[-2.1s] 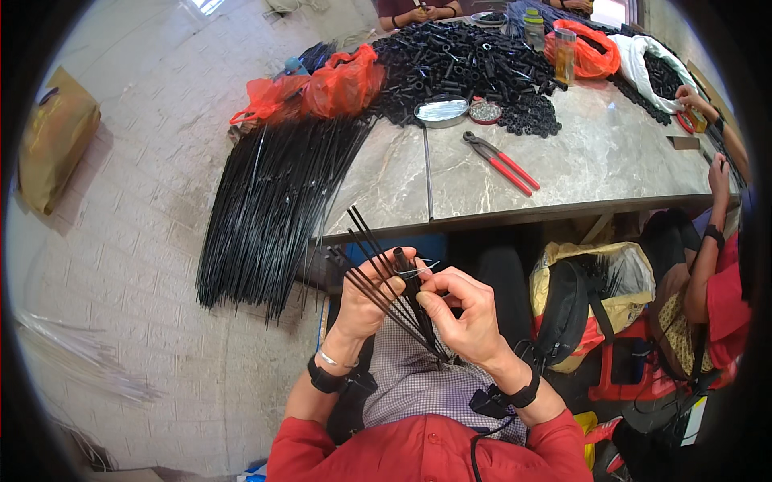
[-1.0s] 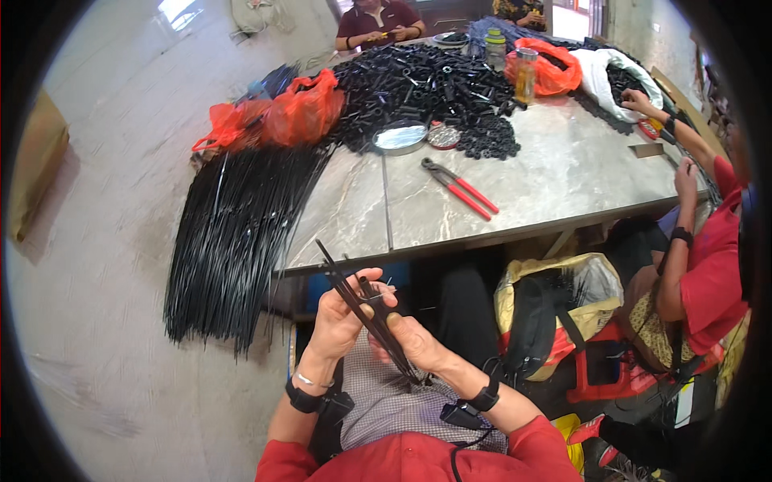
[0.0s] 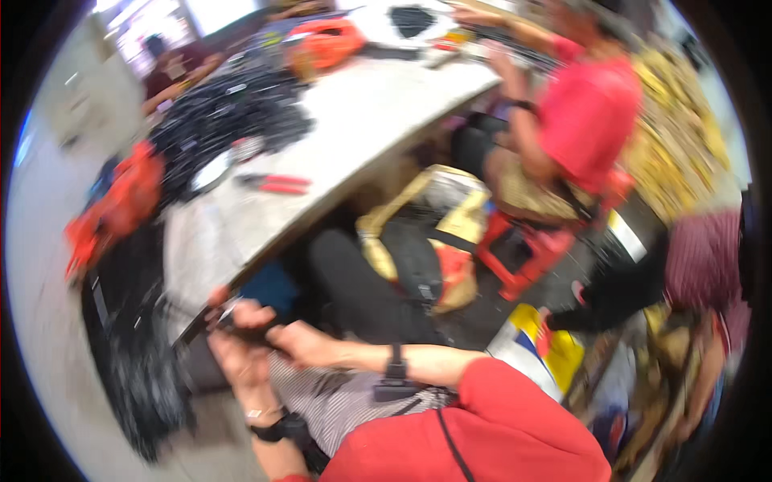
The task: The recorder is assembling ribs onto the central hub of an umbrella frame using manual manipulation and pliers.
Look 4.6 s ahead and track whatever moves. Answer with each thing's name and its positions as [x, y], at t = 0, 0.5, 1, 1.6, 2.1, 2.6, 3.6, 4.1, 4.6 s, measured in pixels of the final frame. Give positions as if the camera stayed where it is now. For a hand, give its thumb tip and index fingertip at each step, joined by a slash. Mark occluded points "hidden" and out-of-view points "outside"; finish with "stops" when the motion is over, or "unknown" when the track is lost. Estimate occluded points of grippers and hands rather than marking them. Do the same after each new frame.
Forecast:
bundle of black umbrella ribs wired to a hub: [241, 329] [244, 299] [245, 284] [181, 417] [122, 390] [193, 293] [197, 283] [193, 271] [207, 260]
red-handled pliers: [273, 183] [273, 183] [273, 183] [273, 183] [273, 183] [273, 183] [273, 183] [269, 224] [271, 249]
left hand: [225, 325]/[224, 285] [227, 309]/[243, 259] [226, 275]/[257, 249] [88, 421]/[95, 396] unknown
right hand: [272, 337]/[288, 357] [283, 308]/[280, 335] [282, 300]/[274, 320] [367, 339]/[361, 327] [341, 303]/[337, 287] [225, 297]/[201, 254] [272, 212]/[270, 183] [285, 235]/[282, 228] [300, 247]/[268, 228]

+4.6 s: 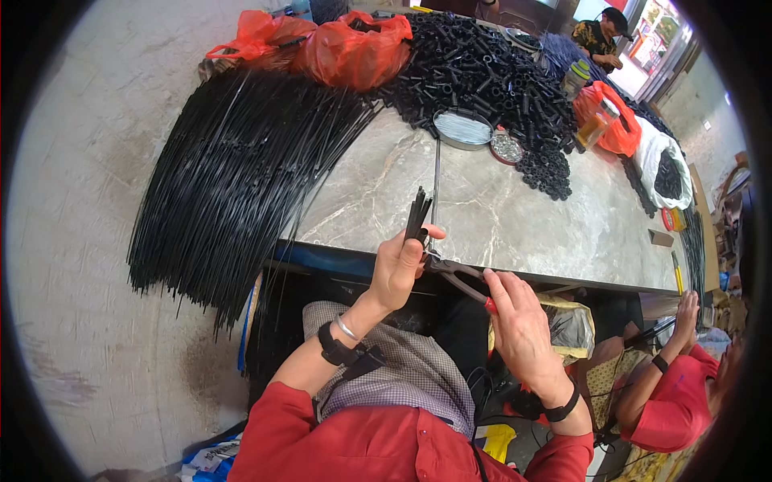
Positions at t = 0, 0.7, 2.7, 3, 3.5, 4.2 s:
bundle of black umbrella ribs wired to a hub: [416, 239] [429, 257] [416, 271] [421, 274] [416, 268] [408, 265]
red-handled pliers: [478, 289] [470, 330] [463, 335] [455, 344] [455, 342] [457, 350]
left hand: [411, 242]/[439, 238] [432, 279]/[453, 255] [409, 292]/[447, 265] [415, 295]/[453, 268] [406, 279]/[448, 268] [398, 289]/[438, 278]
right hand: [496, 309]/[493, 273] [467, 364]/[473, 337] [464, 358]/[471, 327] [442, 385]/[451, 363] [456, 377]/[437, 361] [464, 383]/[455, 355]

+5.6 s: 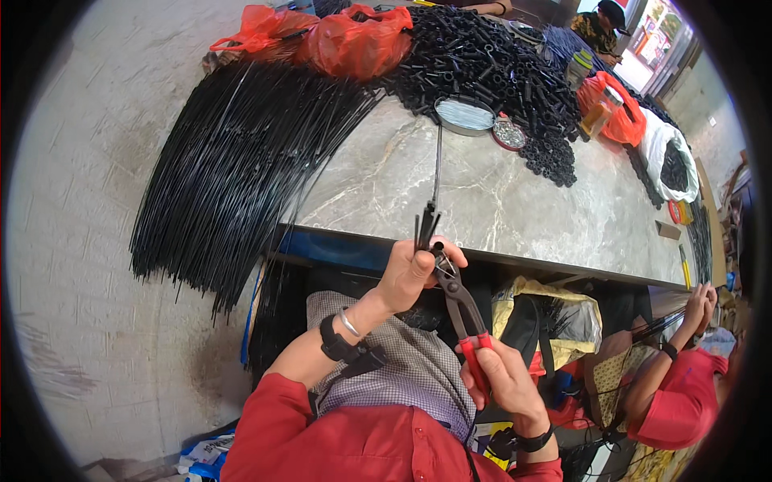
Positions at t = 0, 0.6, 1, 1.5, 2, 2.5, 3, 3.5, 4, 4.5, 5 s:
bundle of black umbrella ribs wired to a hub: [427, 243] [445, 253] [428, 248] [415, 238] [364, 309] [333, 398] [427, 316] [441, 286] [440, 277] [442, 267] [426, 253]
red-handled pliers: [468, 328] [487, 332] [472, 315] [462, 309] [508, 222] [522, 218] stops
left hand: [425, 261]/[460, 267] [449, 270]/[459, 272] [420, 214]/[463, 248] [405, 205]/[455, 236] [351, 338]/[408, 287] [131, 399]/[354, 391] [435, 300]/[467, 264] [458, 257]/[446, 193] [454, 260]/[454, 241] [444, 256]/[443, 244] [438, 245]/[434, 235]
right hand: [482, 352]/[465, 354] [494, 348]/[482, 366] [481, 335]/[470, 352] [472, 332]/[464, 348] [500, 245]/[514, 230] [463, 350]/[458, 284] [416, 364]/[408, 356] [450, 324]/[462, 268] [464, 253]/[472, 235] [469, 250]/[474, 238] [474, 99]/[469, 94]

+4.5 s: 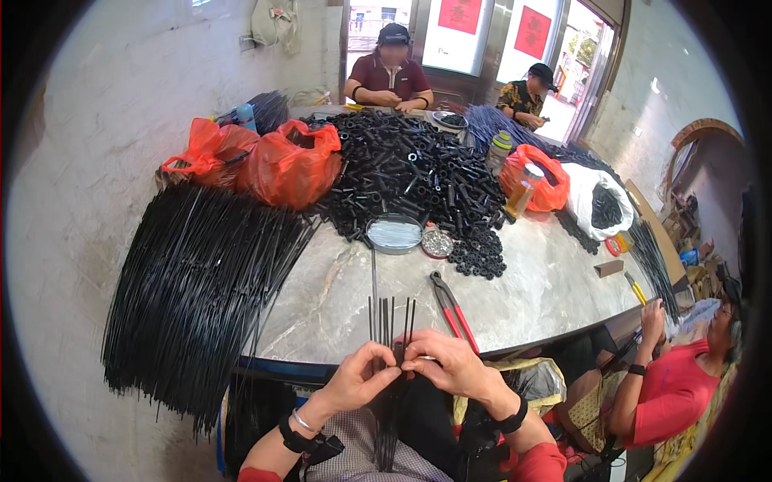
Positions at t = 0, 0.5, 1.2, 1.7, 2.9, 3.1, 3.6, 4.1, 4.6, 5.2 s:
bundle of black umbrella ribs wired to a hub: [390, 383] [374, 372] [359, 371] [378, 384] [391, 399] [388, 399] [386, 401] [385, 397] stops
black plastic umbrella runner tube: hidden hidden hidden [429, 301] [405, 350] [402, 351] [401, 351] [397, 347] [392, 345] [398, 337]
left hand: [391, 372]/[387, 363] [383, 363]/[379, 356] [369, 355]/[363, 348] [384, 357]/[380, 346] [403, 375]/[397, 328] [399, 374]/[393, 329] [398, 375]/[391, 332] [395, 369]/[385, 327] [390, 368]/[379, 325] [395, 367]/[386, 337]
right hand: [409, 368]/[411, 357] [401, 215]/[396, 211] [409, 211]/[401, 198] [439, 309]/[429, 278] [427, 337]/[417, 332] [421, 336]/[411, 337] [416, 337]/[405, 338] [406, 337]/[405, 332] [398, 337]/[400, 324] [399, 390]/[396, 345]

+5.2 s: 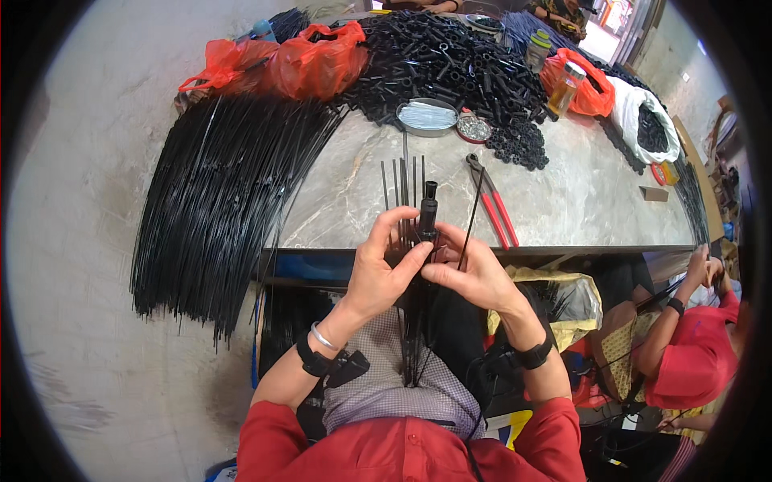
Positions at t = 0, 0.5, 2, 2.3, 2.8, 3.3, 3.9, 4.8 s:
bundle of black umbrella ribs wired to a hub: [416, 280] [428, 286] [429, 287] [430, 288] [431, 284] [428, 284] [427, 283] [424, 290]
black plastic umbrella runner tube: [428, 213] [439, 217] [420, 218] [420, 225] [424, 222] [420, 223] [416, 224] [412, 229]
left hand: [424, 248]/[415, 213] [419, 251]/[420, 220] [426, 251]/[423, 226] [423, 262]/[425, 233] [419, 262]/[428, 232] [420, 257]/[426, 234] [417, 256]/[423, 235] [415, 262]/[419, 240]
right hand: [427, 276]/[428, 226] [434, 267]/[430, 253] [426, 273]/[440, 259] [433, 269]/[442, 261] [435, 269]/[440, 256] [436, 263]/[437, 255] [435, 266]/[434, 259] [431, 273]/[433, 268]

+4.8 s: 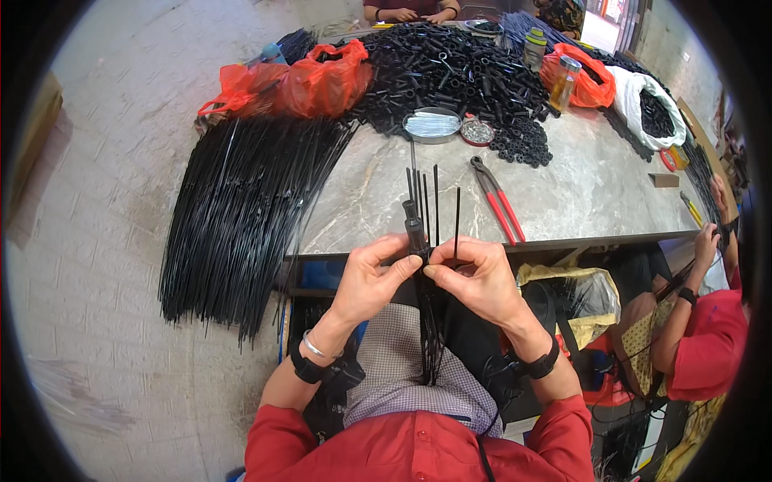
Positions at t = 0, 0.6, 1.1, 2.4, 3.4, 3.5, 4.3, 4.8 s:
bundle of black umbrella ribs wired to a hub: [429, 284] [424, 284] [424, 293] [458, 284] [463, 294] [463, 295] [466, 307] [462, 299]
black plastic umbrella runner tube: [415, 229] [409, 229] [385, 222] [447, 202] [452, 207] [453, 207] [443, 214] [443, 211]
left hand: [419, 259]/[423, 239] [415, 261]/[414, 243] [393, 248]/[398, 236] [452, 235]/[446, 218] [453, 238]/[455, 222] [454, 239]/[456, 223] [447, 243]/[449, 223] [446, 241]/[449, 225]
right hand: [434, 269]/[437, 264] [426, 267]/[434, 266] [404, 265]/[420, 227] [436, 234]/[466, 199] [456, 244]/[483, 227] [455, 247]/[482, 230] [465, 275]/[465, 242] [488, 228]/[468, 237]

